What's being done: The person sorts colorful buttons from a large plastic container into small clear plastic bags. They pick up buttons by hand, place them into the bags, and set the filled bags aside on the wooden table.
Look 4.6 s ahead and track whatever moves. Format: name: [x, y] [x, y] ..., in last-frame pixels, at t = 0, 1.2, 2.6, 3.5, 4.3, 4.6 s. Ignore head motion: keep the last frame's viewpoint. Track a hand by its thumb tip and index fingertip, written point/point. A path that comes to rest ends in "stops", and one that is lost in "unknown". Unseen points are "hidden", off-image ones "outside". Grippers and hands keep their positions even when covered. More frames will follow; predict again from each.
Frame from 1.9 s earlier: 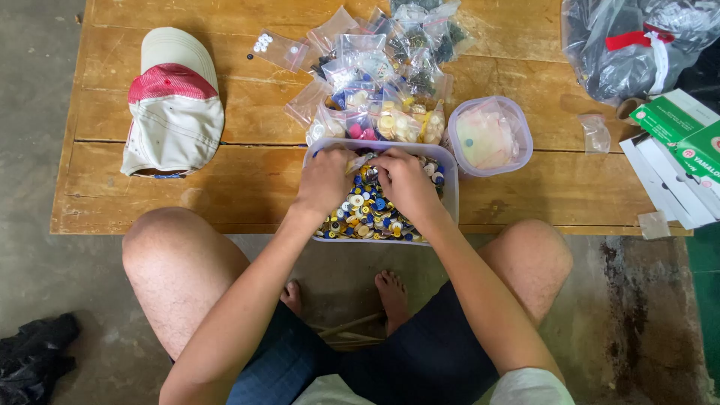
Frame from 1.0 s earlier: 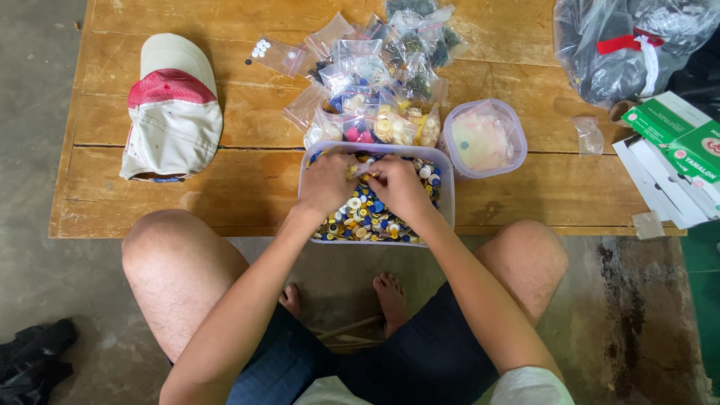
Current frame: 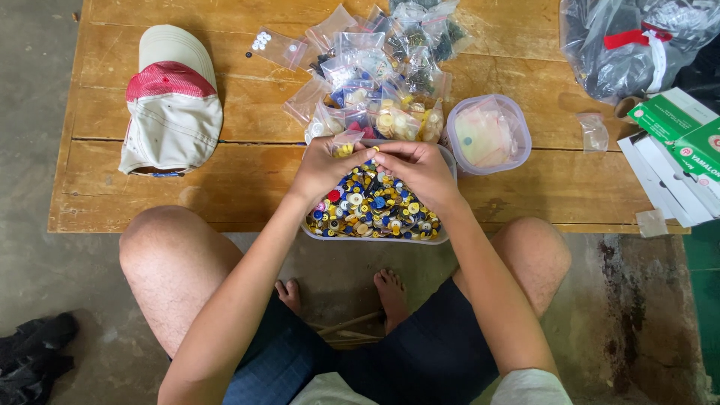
small clear bag of yellow buttons: [344, 147] [359, 162] [348, 153] stops
left hand: [377, 150]/[371, 152] [386, 155]/[376, 178] [363, 153]/[351, 151] [357, 167]/[353, 154] [362, 161]/[366, 153] [366, 159]/[372, 150]
right hand: [375, 158]/[373, 147] [384, 154]/[376, 149] [384, 174]/[367, 165] [361, 191]/[355, 184] [375, 164]/[374, 155] [379, 159]/[375, 149]

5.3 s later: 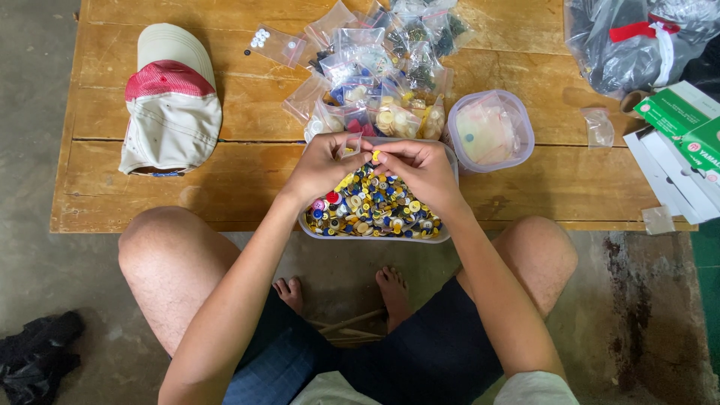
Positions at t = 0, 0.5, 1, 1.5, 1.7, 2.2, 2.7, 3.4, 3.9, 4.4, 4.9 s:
small clear bag of yellow buttons: [347, 155] [354, 165] [336, 139] [341, 143] [350, 155] [346, 152] [359, 168] [344, 155] [339, 147] stops
yellow button: [376, 156] [363, 164] hidden hidden hidden hidden hidden hidden hidden hidden hidden
left hand: [370, 154]/[374, 147] [372, 173]/[364, 171] [361, 131]/[354, 152] [359, 140]/[353, 146] [369, 160]/[367, 154] [372, 166]/[371, 154] [384, 183]/[371, 178] [360, 126]/[361, 130] [350, 117]/[338, 107] [342, 118]/[343, 106] [343, 124]/[348, 118]
right hand: [379, 157]/[375, 148] [376, 164]/[358, 157] [375, 174]/[364, 163] [373, 185]/[363, 180] [375, 170]/[369, 161] [379, 158]/[377, 147] [368, 168]/[367, 159] [379, 189]/[373, 181] [346, 216]/[337, 217] [382, 178]/[381, 175] [367, 191]/[358, 193]

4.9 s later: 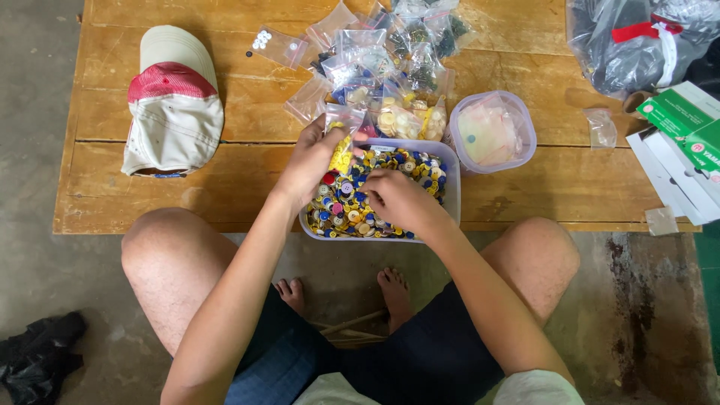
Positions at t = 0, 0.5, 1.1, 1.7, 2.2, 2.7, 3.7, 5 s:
small clear bag of yellow buttons: [341, 142] [321, 132] [337, 154] [361, 170] stops
small clear bag of pink buttons: [366, 126] [366, 126] [353, 131] [370, 147] [363, 156] [364, 146] [348, 139] [350, 143]
pink button: [336, 208] [336, 208] [336, 208] [336, 208] [336, 208] [336, 208] [340, 204] [355, 197]
left hand: [346, 125]/[350, 118] [306, 103]/[336, 109] [342, 129]/[355, 125] [346, 142]/[372, 130] [371, 142]/[385, 155] [369, 133]/[372, 160] [348, 116]/[359, 111] [360, 119]/[372, 122]
right hand: [370, 192]/[360, 193] [374, 188]/[371, 186] [363, 133]/[355, 128] [401, 140]/[403, 126] [385, 143]/[383, 138] [381, 156]/[377, 152] [343, 204]/[338, 201] [357, 196]/[357, 192]

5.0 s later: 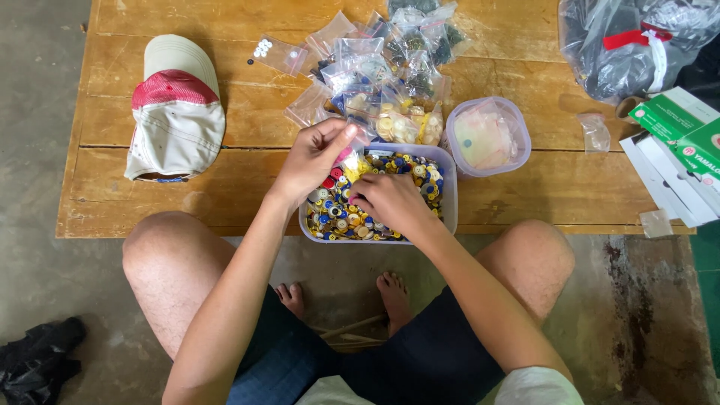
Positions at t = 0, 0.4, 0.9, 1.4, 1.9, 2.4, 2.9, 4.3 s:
small clear bag of yellow buttons: [358, 166] [358, 166] [359, 170] [359, 172] [365, 176] [368, 168] [364, 123] [362, 124]
small clear bag of pink buttons: [348, 147] [347, 149] [360, 167] [374, 114] [360, 111] [327, 114] stops
pink button: [353, 200] [392, 138] hidden hidden hidden hidden hidden hidden
left hand: [357, 125]/[369, 128] [361, 127]/[369, 133] [372, 146]/[381, 153] [350, 163]/[351, 142] [372, 171]/[377, 153] [377, 162]/[371, 142] [336, 138]/[343, 139] [394, 158]/[398, 142]
right hand: [355, 200]/[355, 196] [398, 142]/[398, 139] [376, 162]/[372, 155] [387, 118]/[385, 107] [386, 123]/[388, 95] [382, 155]/[377, 150] [377, 109]/[374, 107] [405, 158]/[392, 145]

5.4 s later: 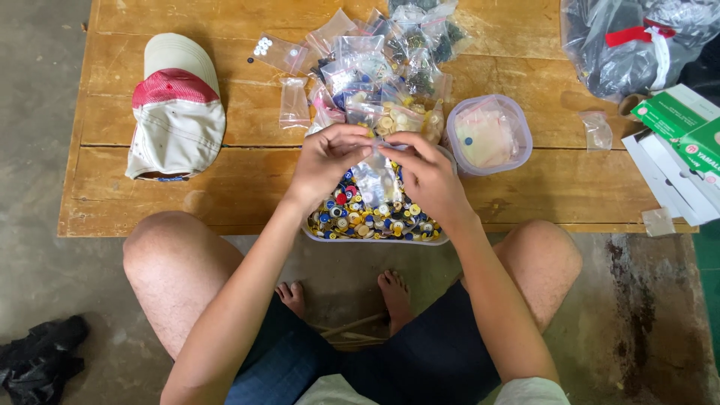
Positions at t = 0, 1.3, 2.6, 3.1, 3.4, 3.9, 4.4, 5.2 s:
small clear zip bag: [376, 172] [398, 158] [361, 154] [364, 154] [363, 159] [368, 159] stops
left hand: [376, 153]/[372, 131] [381, 155]/[385, 148] [373, 146]/[374, 157] [384, 149]/[383, 148] [384, 174]/[378, 143] [384, 178]/[376, 140] [385, 177]/[378, 149] [389, 174]/[387, 153]
right hand: [407, 158]/[381, 149] [391, 153]/[386, 151] [405, 150]/[402, 141] [401, 173]/[398, 161] [401, 160]/[397, 153] [396, 164]/[395, 154] [401, 161]/[400, 151] [394, 154]/[377, 146]

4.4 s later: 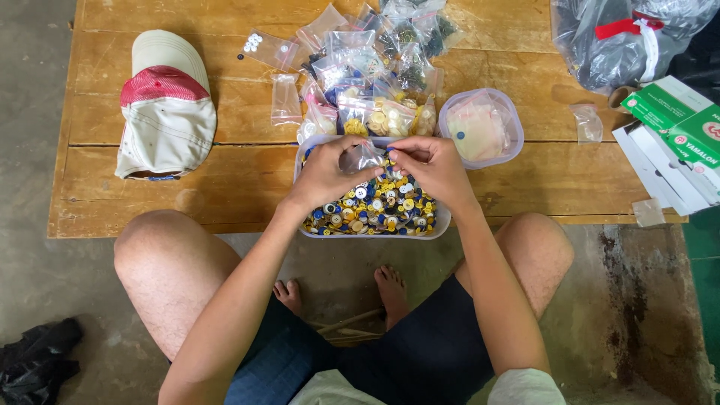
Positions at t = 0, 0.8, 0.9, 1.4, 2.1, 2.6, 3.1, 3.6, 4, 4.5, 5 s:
small clear zip bag: [362, 158] [363, 159] [364, 154] [342, 141] [350, 155] [341, 149] [350, 161] [350, 158] [349, 157] [338, 151] [337, 149]
left hand: [377, 174]/[370, 146] [381, 171]/[379, 150] [376, 166]/[374, 147] [346, 144]/[356, 137] [353, 175]/[349, 144] [355, 163]/[348, 150] [356, 174]/[357, 159] [360, 174]/[356, 160] [359, 168]/[357, 157] [359, 163]/[358, 153] [363, 159]/[363, 147]
right hand: [393, 158]/[392, 148] [386, 151]/[368, 143] [395, 144]/[379, 136] [392, 175]/[389, 171] [380, 167]/[375, 160] [375, 174]/[373, 173] [371, 173]/[368, 168] [371, 174]/[368, 165] [371, 171]/[368, 166] [372, 159]/[370, 155] [372, 155]/[371, 149]

